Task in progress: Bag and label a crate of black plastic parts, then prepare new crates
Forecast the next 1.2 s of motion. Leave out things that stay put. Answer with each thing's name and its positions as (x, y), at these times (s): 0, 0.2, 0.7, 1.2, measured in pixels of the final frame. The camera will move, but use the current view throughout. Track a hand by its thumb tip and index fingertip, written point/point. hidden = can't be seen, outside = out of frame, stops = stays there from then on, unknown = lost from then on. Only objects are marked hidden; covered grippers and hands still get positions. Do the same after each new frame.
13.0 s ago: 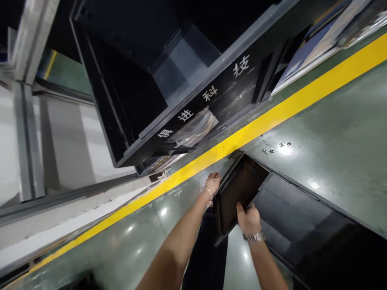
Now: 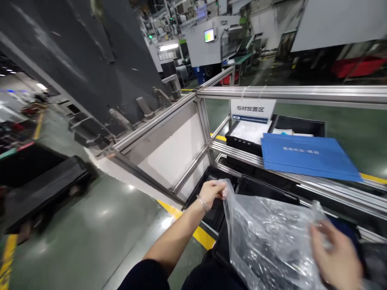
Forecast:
clear plastic bag: (272, 242) (301, 263) (302, 277) (302, 286)
left hand: (228, 183)/(226, 190) (256, 201)/(246, 205) (269, 221)/(266, 220) (258, 224)/(245, 220)
right hand: (306, 228)/(310, 224) (251, 220)/(248, 220) (267, 232)/(265, 230) (294, 238)/(291, 243)

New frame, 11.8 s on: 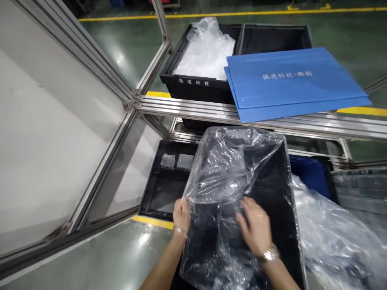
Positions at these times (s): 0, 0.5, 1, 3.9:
clear plastic bag: (239, 205) (238, 186) stops
blue divider sheet: (290, 77) (290, 77) (291, 76) (239, 191)
blue divider sheet: (293, 91) (293, 91) (294, 89) (353, 236)
left hand: (186, 199)/(191, 201) (175, 214)/(173, 208) (213, 195)/(214, 190) (250, 217)/(251, 194)
right hand: (242, 216)/(243, 202) (246, 166)/(248, 171) (241, 105)/(248, 105) outside

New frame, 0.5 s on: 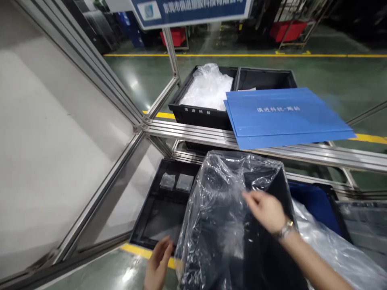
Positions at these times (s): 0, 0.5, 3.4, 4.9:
blue divider sheet: (281, 111) (282, 112) (240, 220) (286, 274)
blue divider sheet: (284, 123) (286, 123) (371, 286) outside
left hand: (172, 246)/(170, 239) (212, 228)/(213, 221) (253, 254)/(253, 224) outside/(217, 264)
right hand: (244, 195)/(247, 201) (238, 136)/(245, 136) outside unknown

